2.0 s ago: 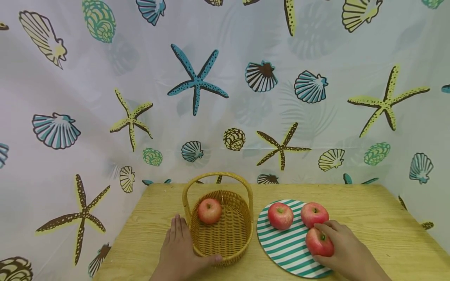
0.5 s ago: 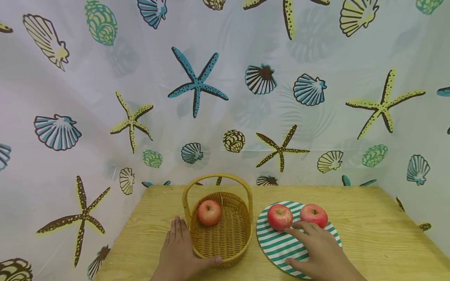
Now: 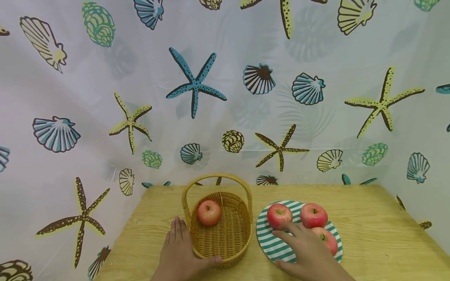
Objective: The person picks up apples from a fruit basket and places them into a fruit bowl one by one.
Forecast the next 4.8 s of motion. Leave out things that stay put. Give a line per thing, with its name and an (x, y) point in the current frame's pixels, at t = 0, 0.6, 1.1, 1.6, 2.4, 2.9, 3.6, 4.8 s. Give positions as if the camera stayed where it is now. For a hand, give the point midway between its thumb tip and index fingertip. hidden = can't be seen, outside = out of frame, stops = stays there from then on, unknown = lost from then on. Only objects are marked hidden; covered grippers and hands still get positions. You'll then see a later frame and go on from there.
right hand: (270, 242) (261, 243) (254, 243) (247, 242) (239, 240) (234, 236) (226, 234) (218, 227)

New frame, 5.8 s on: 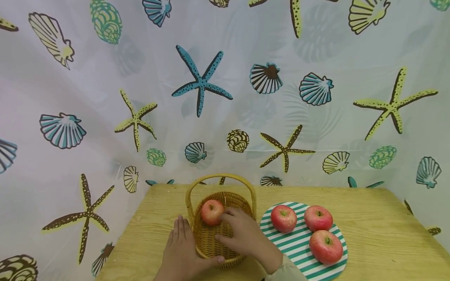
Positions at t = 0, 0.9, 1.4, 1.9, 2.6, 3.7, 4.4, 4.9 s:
red apple: (212, 212) (212, 212) (212, 212) (212, 212) (212, 212) (211, 212) (211, 214) (215, 221)
right hand: (218, 222) (215, 219) (215, 216) (214, 213) (212, 215) (207, 208) (208, 212) (212, 216)

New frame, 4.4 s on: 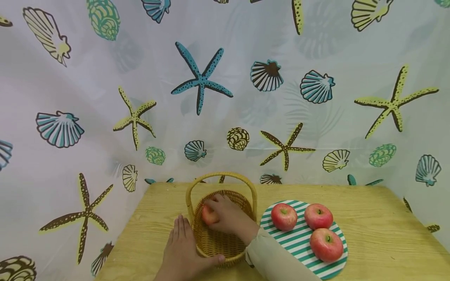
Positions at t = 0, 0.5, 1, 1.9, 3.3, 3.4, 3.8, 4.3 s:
red apple: (212, 213) (216, 220) (220, 225) (251, 230) (288, 242) stops
right hand: (208, 211) (212, 215) (216, 222) (244, 226) (279, 236) stops

